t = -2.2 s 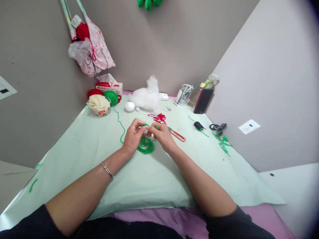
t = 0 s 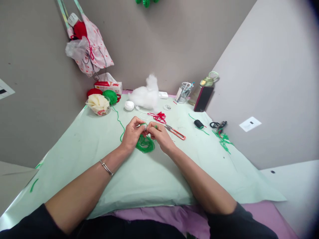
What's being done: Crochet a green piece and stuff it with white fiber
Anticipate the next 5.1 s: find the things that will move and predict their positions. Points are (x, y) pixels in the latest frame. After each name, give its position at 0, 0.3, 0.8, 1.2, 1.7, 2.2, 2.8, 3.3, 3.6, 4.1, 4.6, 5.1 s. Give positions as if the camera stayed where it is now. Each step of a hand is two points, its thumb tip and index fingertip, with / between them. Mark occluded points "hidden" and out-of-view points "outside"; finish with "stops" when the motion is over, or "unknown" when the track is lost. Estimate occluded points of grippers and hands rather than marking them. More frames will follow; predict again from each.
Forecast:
small green crochet piece: (144, 125) (145, 126) (143, 125) (145, 126) (142, 124) (136, 122) (138, 123) (139, 123) (142, 125) stops
yellow crochet hook: hidden hidden hidden hidden hidden (158, 132) (153, 134) (153, 132) (160, 139) (149, 140) (158, 139) (157, 129)
left hand: (148, 126)/(143, 124) (149, 127)/(144, 125) (147, 127)/(144, 125) (147, 127)/(146, 125) (146, 125)/(144, 121) (140, 122)/(138, 120) (141, 123)/(141, 121) (141, 125)/(141, 120) (143, 125)/(145, 122) (144, 125)/(145, 121) stops
right hand: (146, 128)/(149, 133) (144, 126)/(153, 133) (145, 128)/(149, 134) (145, 127)/(150, 134) (147, 131)/(146, 133) (163, 136)/(160, 133) (148, 131)/(144, 134) (150, 130)/(146, 132) (147, 129)/(147, 133) (143, 132)/(142, 136) (147, 133)/(142, 140) (146, 127)/(150, 126)

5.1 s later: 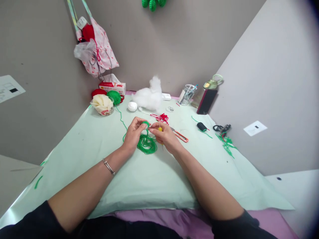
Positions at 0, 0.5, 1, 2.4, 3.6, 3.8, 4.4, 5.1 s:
small green crochet piece: (146, 125) (148, 126) (149, 126) (149, 128) (150, 129) (150, 130) (150, 130) (150, 127)
left hand: (146, 123)/(145, 123) (149, 126)/(148, 126) (152, 126)/(150, 124) (153, 128)/(148, 126) (155, 130)/(149, 128) (155, 132)/(149, 129) (153, 131)/(145, 129) (154, 129)/(148, 128)
right hand: (150, 128)/(153, 127) (146, 127)/(152, 133) (149, 128)/(154, 133) (151, 131)/(152, 135) (152, 127)/(156, 136) (152, 130)/(158, 140) (152, 133)/(154, 137) (153, 129)/(156, 134)

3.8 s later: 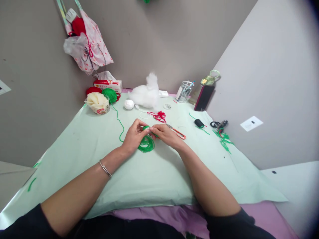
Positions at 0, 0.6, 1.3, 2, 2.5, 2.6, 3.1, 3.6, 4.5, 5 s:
small green crochet piece: (147, 128) (146, 128) (147, 125) (146, 125) (146, 126) (147, 126) (142, 127) (144, 126) (144, 123) (139, 121)
yellow crochet hook: hidden hidden hidden hidden hidden hidden (172, 139) (172, 139) (172, 139) (163, 134)
left hand: (152, 130)/(146, 127) (150, 129)/(142, 127) (150, 127)/(144, 126) (149, 127)/(145, 125) (148, 126)/(142, 126) (150, 126)/(143, 126) (148, 127)/(141, 125) (148, 127)/(145, 126) (149, 124)/(148, 120) (142, 120)/(139, 117)
right hand: (148, 128)/(155, 138) (149, 131)/(151, 135) (149, 127)/(153, 132) (149, 126)/(154, 132) (146, 128)/(150, 132) (148, 127)/(152, 132) (146, 130)/(148, 133) (145, 125)/(152, 133) (146, 127)/(147, 133) (164, 134)/(162, 130)

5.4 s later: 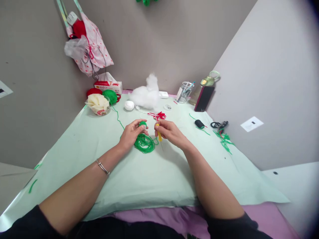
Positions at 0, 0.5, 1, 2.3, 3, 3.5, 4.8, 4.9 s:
yellow crochet hook: (159, 135) (157, 137) (147, 137) (157, 129) hidden hidden hidden hidden
left hand: (148, 125)/(147, 121) (146, 125)/(147, 121) (144, 125)/(148, 125) (138, 120)/(142, 123) (143, 122)/(145, 121) (147, 125)/(145, 122) (148, 127)/(143, 127) (150, 127)/(145, 126)
right hand: (156, 127)/(156, 132) (149, 131)/(145, 134) (144, 134)/(143, 138) (156, 131)/(156, 134) (149, 125)/(152, 130) (142, 132)/(147, 133) (143, 128)/(151, 133) (145, 126)/(153, 132)

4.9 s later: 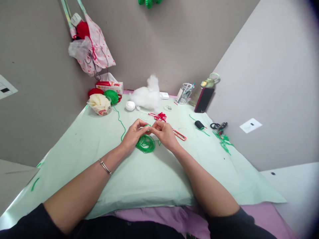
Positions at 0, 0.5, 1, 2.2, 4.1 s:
small green crochet piece: (148, 126) (145, 128) (146, 128) (148, 128) (129, 116)
left hand: (151, 127)/(146, 127) (147, 123)/(145, 126) (149, 127)/(143, 127) (149, 127)/(145, 127) (134, 114)/(134, 112)
right hand: (146, 126)/(153, 133) (147, 132)/(147, 136) (149, 130)/(151, 127) (147, 130)/(151, 134) (172, 184)/(172, 188)

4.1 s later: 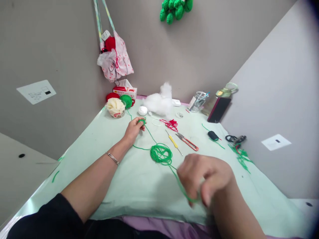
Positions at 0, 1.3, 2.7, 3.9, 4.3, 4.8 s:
small green crochet piece: (143, 121) (158, 135) (156, 130) (151, 130) (155, 132) (159, 136)
yellow crochet hook: (173, 141) (173, 141) (173, 141) (173, 141) (171, 140) (182, 126)
left hand: (147, 120)/(147, 117) (161, 132)/(162, 132) (158, 130)/(159, 128) (156, 126)/(157, 126) (160, 129)/(160, 131) (165, 135)/(163, 134)
right hand: (191, 198)/(189, 202) (164, 138)/(165, 141) (167, 131)/(167, 128) (162, 153)/(161, 162) (173, 144)/(172, 140) (179, 125)/(176, 126)

